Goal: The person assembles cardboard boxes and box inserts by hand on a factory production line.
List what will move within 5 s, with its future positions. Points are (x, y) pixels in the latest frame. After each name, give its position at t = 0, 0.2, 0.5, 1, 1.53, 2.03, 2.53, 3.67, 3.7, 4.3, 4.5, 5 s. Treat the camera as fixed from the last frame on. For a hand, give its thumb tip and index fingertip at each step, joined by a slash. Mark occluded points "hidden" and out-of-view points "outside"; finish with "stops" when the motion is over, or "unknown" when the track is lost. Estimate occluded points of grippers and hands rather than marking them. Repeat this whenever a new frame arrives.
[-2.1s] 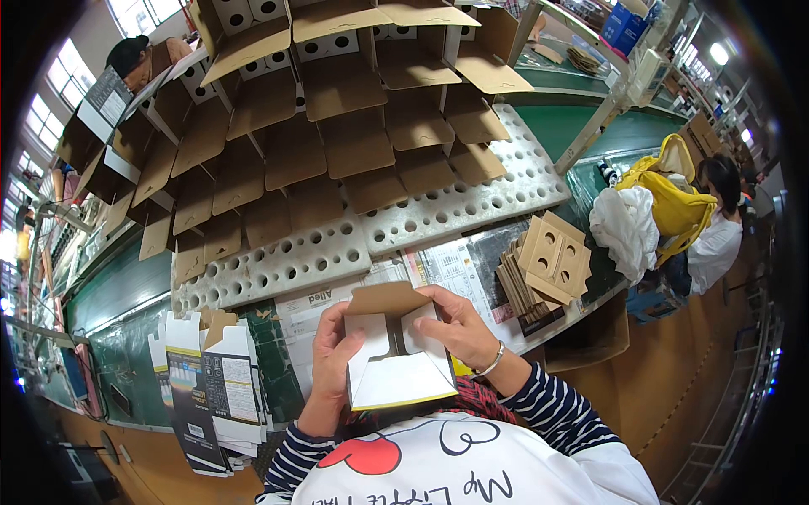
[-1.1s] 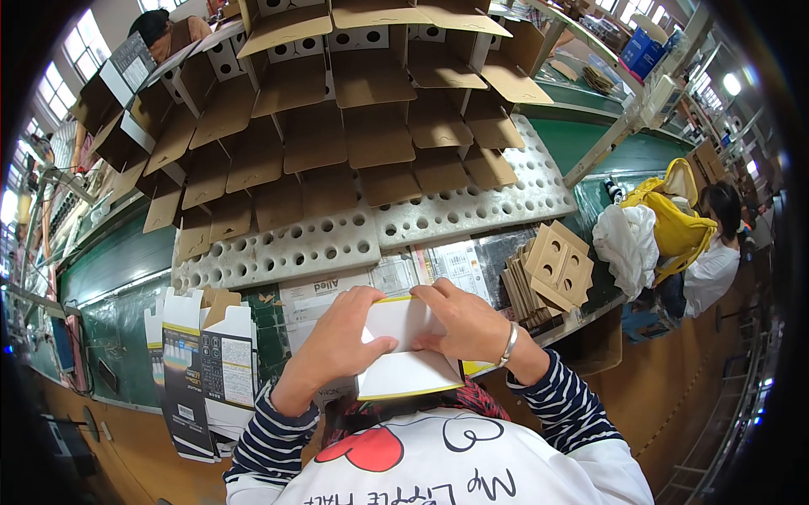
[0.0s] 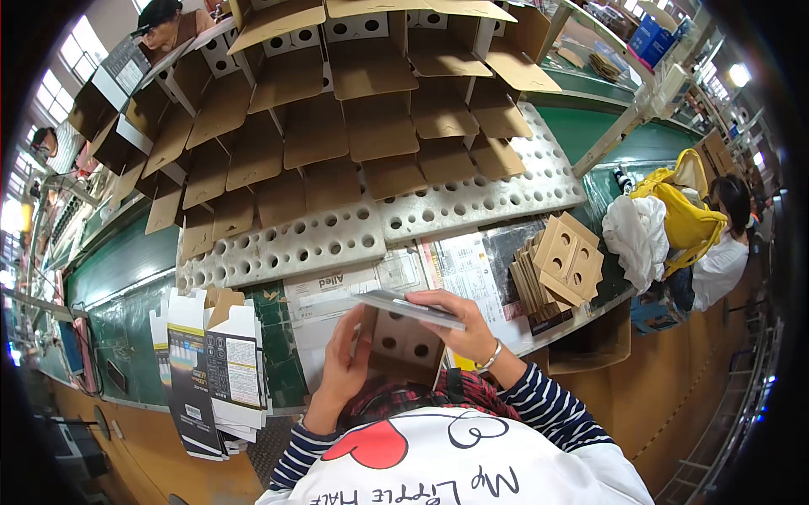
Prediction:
printed cardboard box: (402, 338) (408, 333) (411, 338) (414, 330) (413, 331) (268, 246) (143, 47) (153, 54) stops
printed cardboard box: (209, 369) (209, 369) (209, 369) (209, 369) (209, 369) (209, 369) (209, 369) (182, 375) (181, 382) (157, 431) outside (476, 336)
cardboard insert with holes: (404, 338) (413, 337) (410, 337) (415, 326) (294, 210) (186, 90) (137, 24) (143, 47) stops
left hand: (370, 341)/(360, 308) (373, 344)/(357, 303) (396, 319)/(394, 266) (402, 305)/(404, 294) (415, 310)/(406, 305) (111, 262)/(120, 245) (117, 115)/(131, 107) (224, 360)/(188, 349) (223, 357)/(186, 345) (178, 347)/(166, 349) (173, 377)/(164, 372) (458, 412)/(450, 392)
right hand: (421, 324)/(413, 298) (420, 309)/(412, 301) (428, 318)/(420, 301) (412, 363)/(405, 345) (378, 351)/(368, 336) (501, 291)/(500, 273) (460, 333)/(454, 316) (410, 357)/(397, 346) (409, 357)/(396, 346) (420, 364)/(406, 356) (410, 328)/(393, 309) (494, 251)/(478, 224)

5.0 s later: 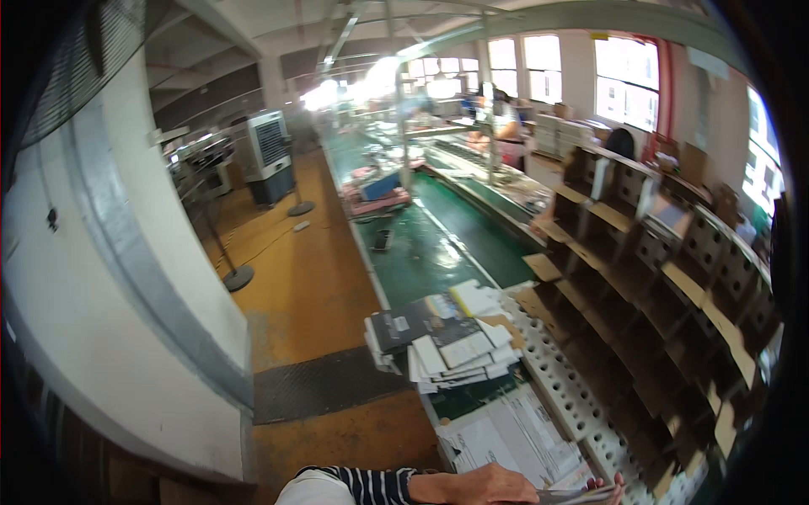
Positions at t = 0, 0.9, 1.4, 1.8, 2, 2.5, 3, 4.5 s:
printed cardboard box: (575, 495) (609, 490) (605, 492) (606, 494) (611, 499) (579, 493) (556, 470) (571, 490)
cardboard insert with holes: hidden outside outside outside hidden (614, 486) (586, 458) (552, 488)
left hand: outside/(528, 501) outside outside outside/(619, 492) outside/(590, 454) outside/(582, 466) (505, 489)/(554, 462) (492, 499)/(570, 450)
right hand: (613, 492)/(623, 477) outside outside outside unknown

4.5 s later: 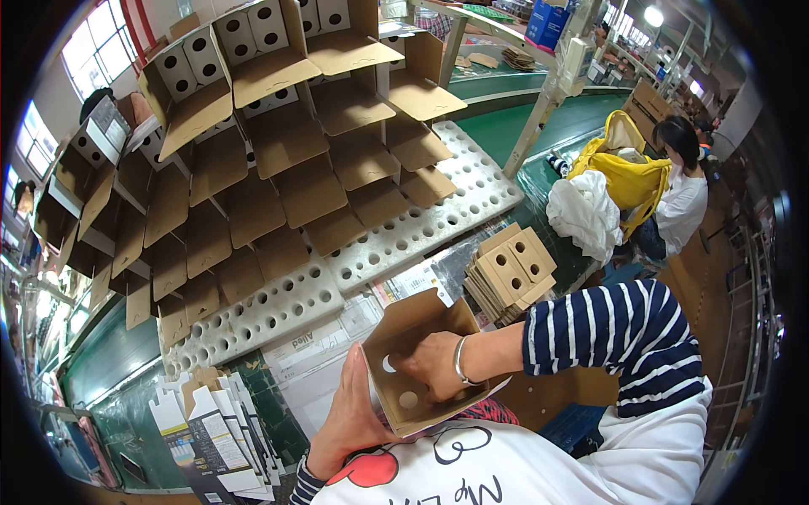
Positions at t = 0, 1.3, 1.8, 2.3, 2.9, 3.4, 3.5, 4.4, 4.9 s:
printed cardboard box: (423, 364) (370, 368) (379, 361) (374, 376) (381, 381) (382, 381) (382, 383) (387, 367) (375, 360)
cardboard insert with holes: (412, 376) (377, 353) hidden hidden hidden hidden hidden (381, 373) (381, 364)
left hand: (416, 436)/(361, 345) (347, 370)/(324, 349) (346, 355)/(337, 339) (332, 369)/(331, 353) (365, 385)/(352, 340) (327, 368)/(333, 348) (305, 369)/(330, 353) (337, 361)/(325, 347) (341, 356)/(339, 349)
right hand: (431, 402)/(396, 364) (433, 367)/(417, 327) (392, 341)/(385, 327) (383, 341)/(357, 337) (387, 373)/(376, 338) (399, 327)/(386, 314) (409, 315)/(396, 321) (384, 342)/(387, 331) (393, 388)/(375, 377)

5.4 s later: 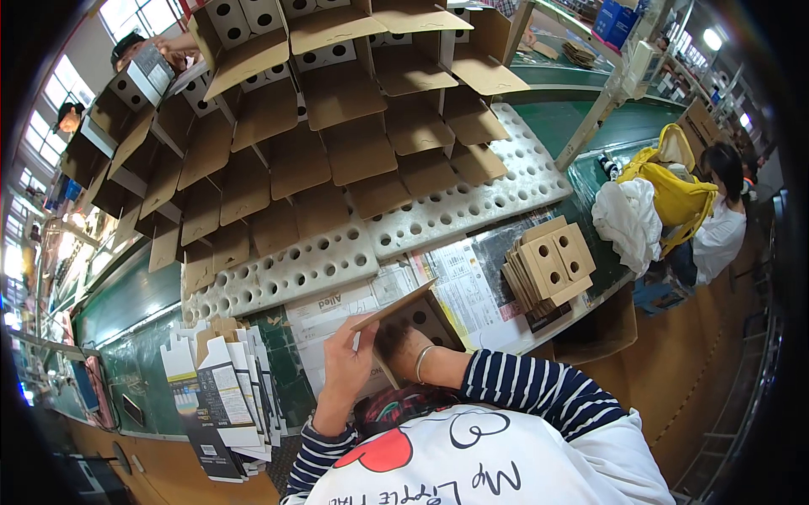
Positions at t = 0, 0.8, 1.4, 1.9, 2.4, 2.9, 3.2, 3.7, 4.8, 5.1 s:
printed cardboard box: (411, 335) (287, 282) (69, 134) (91, 135) stops
printed cardboard box: (212, 395) (212, 395) (212, 395) (212, 395) (250, 363) (290, 330) (314, 310) (448, 340) (405, 352) (404, 350)
cardboard insert with holes: (415, 331) (190, 208) (77, 119) hidden hidden hidden hidden hidden hidden hidden
left hand: (374, 327)/(372, 318) (161, 308)/(169, 309) (79, 196)/(79, 196) (102, 222)/(111, 222) (145, 251)/(157, 244) (145, 347)/(136, 334) (243, 384)/(225, 363) (416, 422)/(390, 334) (398, 426)/(347, 339) (394, 426)/(339, 341)
right hand: (395, 362)/(376, 339) (483, 312)/(472, 302) (464, 343)/(454, 335) (443, 353)/(428, 341) (411, 375)/(409, 369) (416, 378)/(408, 367) (417, 325)/(416, 284) (494, 355)/(484, 296) (569, 312)/(553, 254) (568, 309)/(553, 259)

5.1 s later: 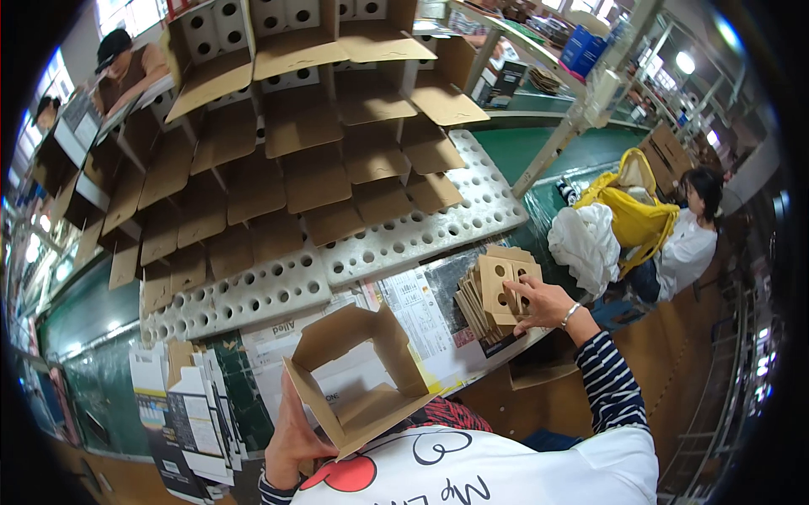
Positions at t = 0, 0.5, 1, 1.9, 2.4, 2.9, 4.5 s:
printed cardboard box: (358, 376) (376, 382) (379, 384) (385, 382) (314, 346) (335, 343) (359, 379)
cardboard insert with holes: (511, 288) (426, 297) (361, 376) (372, 387) hidden hidden hidden
left hand: (352, 450)/(294, 368) (372, 444)/(308, 354) (371, 448)/(306, 361) (370, 451)/(315, 361) (357, 407)/(321, 335) (326, 356)/(307, 326) (336, 376)/(333, 348)
right hand: (523, 334)/(507, 286) (449, 380)/(417, 300) (376, 414)/(347, 367) (369, 423)/(356, 378) (336, 383)/(313, 326) (350, 428)/(350, 373) (371, 361)/(354, 331)

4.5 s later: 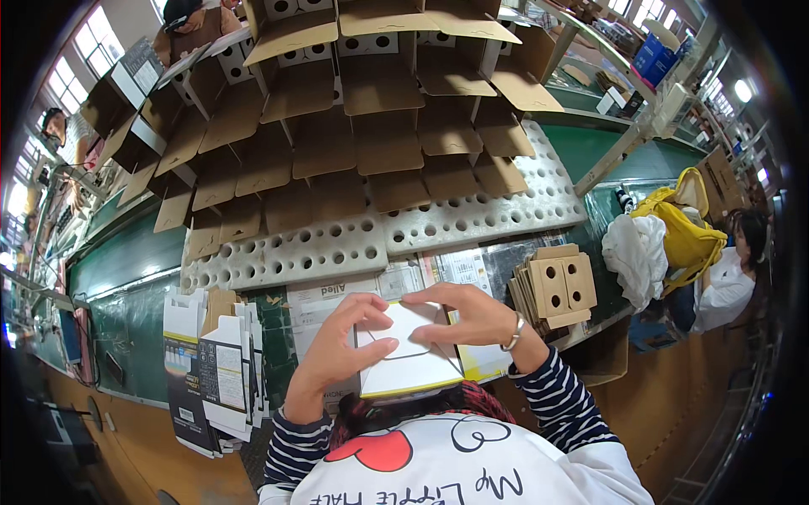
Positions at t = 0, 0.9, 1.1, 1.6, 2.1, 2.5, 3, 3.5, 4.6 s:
printed cardboard box: (407, 350) (408, 349) (403, 347) (424, 355) (407, 291) (397, 328) (381, 339) (399, 336) (165, 35)
cardboard insert with holes: hidden hidden hidden hidden (400, 303) (407, 331) (382, 329) hidden (176, 4)
left hand: (388, 342)/(388, 314) (389, 334)/(384, 296) (358, 329)/(359, 302) (358, 340)/(377, 296) (293, 331)/(310, 254) (360, 346)/(350, 313) (403, 354)/(397, 332) (420, 349)/(421, 328) (141, 117)/(148, 106)
right hand: (426, 332)/(412, 300) (414, 335)/(413, 295) (462, 292)/(440, 285) (474, 284)/(428, 284) (493, 289)/(472, 218) (434, 313)/(428, 281) (426, 324)/(413, 306) (435, 319)/(429, 308) (440, 361)/(425, 350)

